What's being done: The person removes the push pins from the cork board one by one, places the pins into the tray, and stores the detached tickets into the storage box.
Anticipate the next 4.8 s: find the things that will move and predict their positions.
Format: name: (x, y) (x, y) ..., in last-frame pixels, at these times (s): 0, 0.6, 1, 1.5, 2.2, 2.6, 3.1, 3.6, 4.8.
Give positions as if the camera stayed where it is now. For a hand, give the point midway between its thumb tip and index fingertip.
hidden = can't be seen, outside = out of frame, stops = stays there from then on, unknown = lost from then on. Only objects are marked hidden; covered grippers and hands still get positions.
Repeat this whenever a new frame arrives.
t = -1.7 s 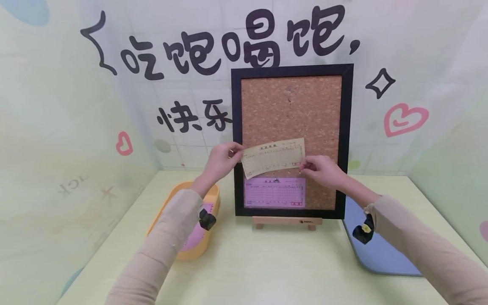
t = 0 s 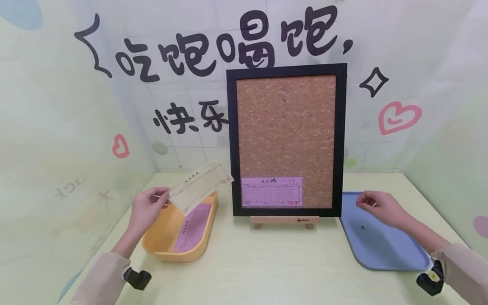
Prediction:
yellow paper ticket: (200, 187) (182, 205) (184, 211) (192, 220) (196, 221) stops
small dark push pin: (357, 204) (362, 218) (366, 223) (367, 229) (363, 235) stops
left hand: (164, 192) (149, 211) (153, 220) (165, 225) (170, 229) (170, 229) (189, 209) (229, 193) (238, 187)
right hand: (350, 204) (356, 216) (360, 222) (359, 229) (356, 235) (356, 234) (355, 219) (325, 212) (280, 185)

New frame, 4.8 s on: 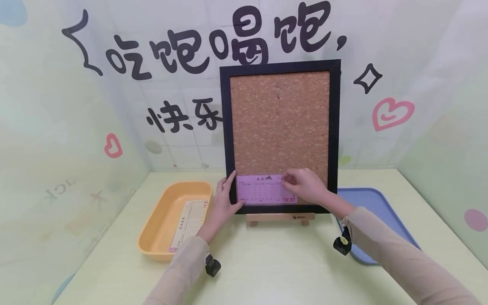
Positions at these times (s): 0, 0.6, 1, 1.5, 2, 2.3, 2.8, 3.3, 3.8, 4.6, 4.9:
right hand: (275, 183) (274, 178) (266, 178) stops

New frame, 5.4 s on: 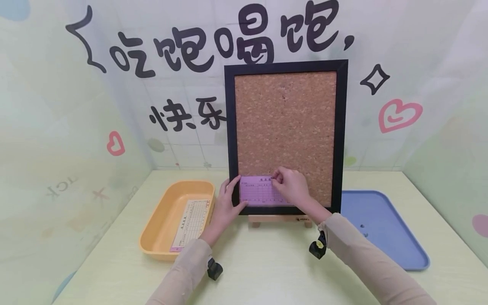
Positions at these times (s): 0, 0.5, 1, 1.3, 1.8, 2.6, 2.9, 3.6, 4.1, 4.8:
small dark push pin: (272, 178) (272, 178) (272, 178) (272, 179) (273, 178) (273, 178) (274, 178) (282, 188) (286, 189) (285, 189)
right hand: (267, 179) (267, 180) (266, 179) (266, 179) (267, 179) (267, 180) (267, 180) (275, 189) (278, 191) (278, 192)

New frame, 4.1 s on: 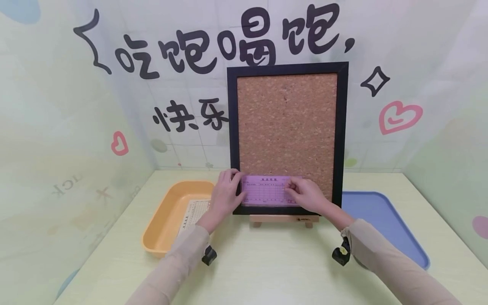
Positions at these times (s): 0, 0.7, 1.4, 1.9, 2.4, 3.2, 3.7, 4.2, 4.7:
pink paper ticket: (272, 191) (272, 191) (272, 191) (258, 189) (222, 193) (179, 194) (184, 215) (190, 223) (193, 222)
small dark push pin: (287, 189) (286, 189) (286, 190) (299, 192) (333, 197) (357, 209) (363, 218) (365, 224) (368, 231)
left hand: (238, 182) (241, 181) (241, 184) (227, 180) (188, 189) (146, 204) (154, 224) (166, 231) (169, 233)
right hand: (279, 191) (279, 192) (279, 192) (295, 193) (327, 199) (351, 209) (357, 219) (358, 225) (362, 231)

